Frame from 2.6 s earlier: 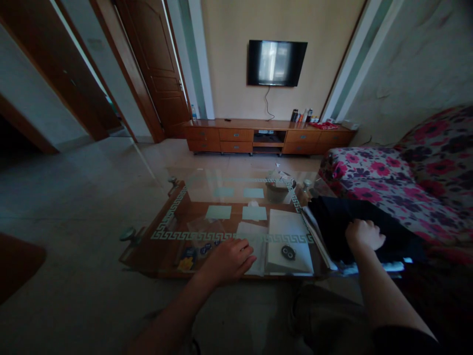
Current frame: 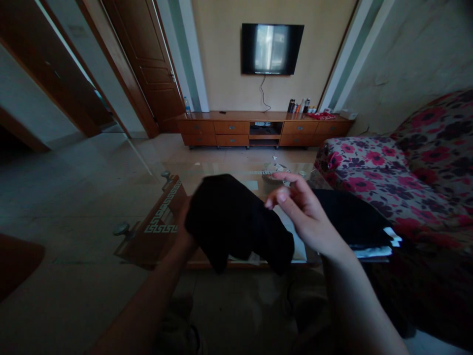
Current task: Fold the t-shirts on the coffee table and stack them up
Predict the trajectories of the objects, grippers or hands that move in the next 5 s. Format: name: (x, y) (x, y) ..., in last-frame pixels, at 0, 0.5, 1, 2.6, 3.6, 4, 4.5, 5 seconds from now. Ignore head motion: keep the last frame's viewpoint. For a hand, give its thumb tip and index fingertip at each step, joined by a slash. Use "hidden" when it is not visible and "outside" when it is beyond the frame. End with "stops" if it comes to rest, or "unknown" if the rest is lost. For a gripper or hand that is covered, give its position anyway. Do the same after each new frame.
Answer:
black t-shirt: (233, 221) (146, 199) (147, 202) (147, 202) hidden hidden hidden hidden
black t-shirt with white tag: (352, 219) (352, 219) (338, 215) (128, 169) (162, 176) stops
dark navy t-shirt: hidden hidden hidden (323, 219) (336, 219) (309, 214) (242, 267) (116, 191)
left hand: (197, 209)/(203, 199) (167, 216)/(155, 211) (186, 209)/(181, 203) (149, 203)/(140, 196) (187, 204)/(185, 200) (219, 212)/(221, 206) (228, 233)/(227, 237) (124, 201)/(122, 198)
right hand: (281, 194)/(276, 179) (337, 211)/(343, 210) (342, 208)/(342, 208) (319, 179)/(318, 180) (338, 202)/(338, 201) (367, 185)/(355, 184) (250, 220)/(250, 225) (316, 179)/(312, 180)

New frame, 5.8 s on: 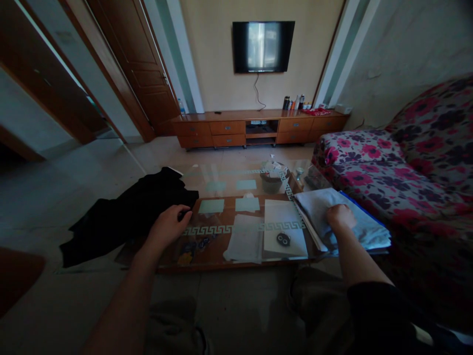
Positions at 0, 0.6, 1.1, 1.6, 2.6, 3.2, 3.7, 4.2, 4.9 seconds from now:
gray t-shirt: (340, 219) (308, 268) (262, 275) (112, 181) (114, 212) stops
blue t-shirt: (362, 209) (362, 209) (362, 209) (362, 209) (340, 218) (342, 218) (344, 222) (208, 274) (137, 244)
left hand: (190, 213)/(190, 210) (213, 208)/(216, 205) (225, 231)/(224, 239) (81, 189)/(79, 183) (167, 203)/(166, 207) (171, 201)/(172, 205) (186, 204)/(186, 208) (234, 240)/(242, 227) unknown
right hand: (333, 209)/(336, 210) (340, 169)/(334, 172) (263, 201)/(260, 205) (306, 179)/(305, 178) (333, 211)/(338, 213) (332, 211)/(336, 209) (321, 201)/(322, 203) (279, 206)/(278, 212) (290, 193)/(287, 199)

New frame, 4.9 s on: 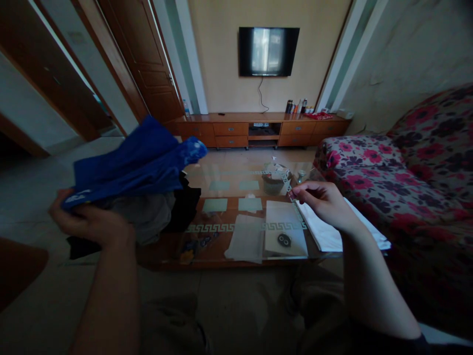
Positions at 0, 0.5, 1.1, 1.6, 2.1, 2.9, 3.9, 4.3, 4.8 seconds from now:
blue t-shirt: (150, 230) (117, 216) stops
white t-shirt with dark print: (334, 229) (334, 229) (329, 221) (276, 200) (257, 227) (279, 220) (238, 243) (237, 244) (269, 238)
right hand: (296, 192)/(292, 198) (325, 215)/(334, 215) (335, 212)/(340, 213) (394, 172)/(352, 165) (301, 177)/(297, 178) (319, 180)/(312, 177) (252, 230)/(253, 202) (251, 235)/(254, 238) (292, 188)/(295, 199)

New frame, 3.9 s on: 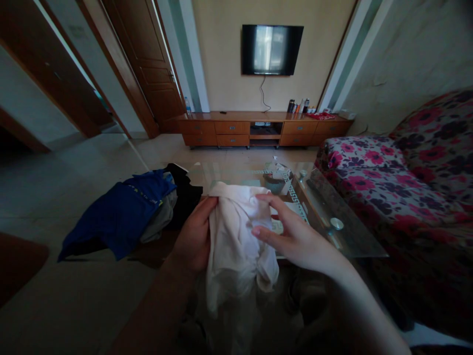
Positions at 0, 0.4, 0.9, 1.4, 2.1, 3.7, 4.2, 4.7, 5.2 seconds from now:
white t-shirt with dark print: (240, 242) (241, 243) (276, 238) (275, 227) (261, 234) (263, 224) (279, 242) (251, 235) (231, 224)
left hand: (224, 195)/(234, 193) (229, 207)/(238, 207) (238, 240)/(239, 231) (212, 201)/(211, 204) (208, 198)/(204, 193) unknown
right hand: (258, 229)/(258, 201) (256, 234)/(259, 236) (297, 187)/(300, 198) (321, 177)/(322, 187) (295, 193)/(295, 203) (301, 187)/(291, 192) (285, 212)/(272, 200) (282, 205)/(269, 196) (257, 254)/(253, 227)

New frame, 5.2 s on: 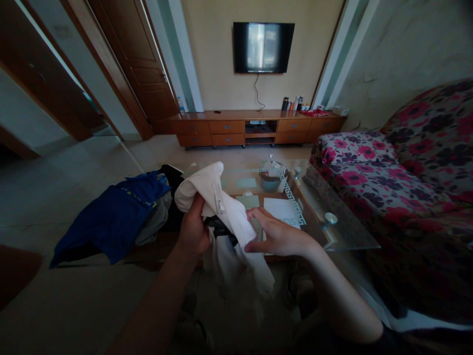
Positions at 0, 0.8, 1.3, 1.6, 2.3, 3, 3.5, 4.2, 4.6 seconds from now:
white t-shirt with dark print: (223, 222) (252, 228) (258, 226) (263, 226) (292, 242) (273, 234) (265, 228) (251, 231) (254, 238)
left hand: (206, 188)/(220, 190) (224, 217)/(218, 203) (199, 200)/(205, 196) (196, 204)/(199, 200) (215, 251)/(209, 260) (198, 201)/(195, 196) (180, 191)/(181, 182) (172, 186)/(175, 186) (193, 203)/(191, 195)
right hand: (250, 251)/(246, 224) (312, 176)/(308, 188) unknown

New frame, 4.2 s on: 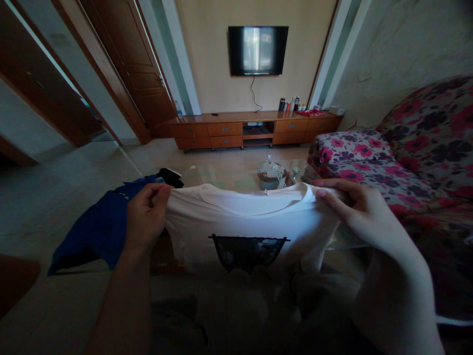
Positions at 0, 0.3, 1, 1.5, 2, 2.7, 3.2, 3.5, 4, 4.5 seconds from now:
white t-shirt with dark print: (248, 233) (252, 239) (242, 243) (254, 264) (244, 316) (262, 333) (306, 320) (280, 239) (264, 217) (263, 228)
left hand: (169, 190)/(172, 189) (190, 206)/(188, 199) (157, 201)/(157, 200) (106, 218)/(127, 209) outside/(19, 172) outside unknown
right hand: (318, 194)/(314, 186) (318, 195)/(316, 197) (328, 232)/(322, 219) (403, 193)/(413, 204) outside/(457, 155) outside/(472, 170) outside (434, 123)/(416, 125) (319, 168)/(315, 169) (296, 185)/(296, 180)

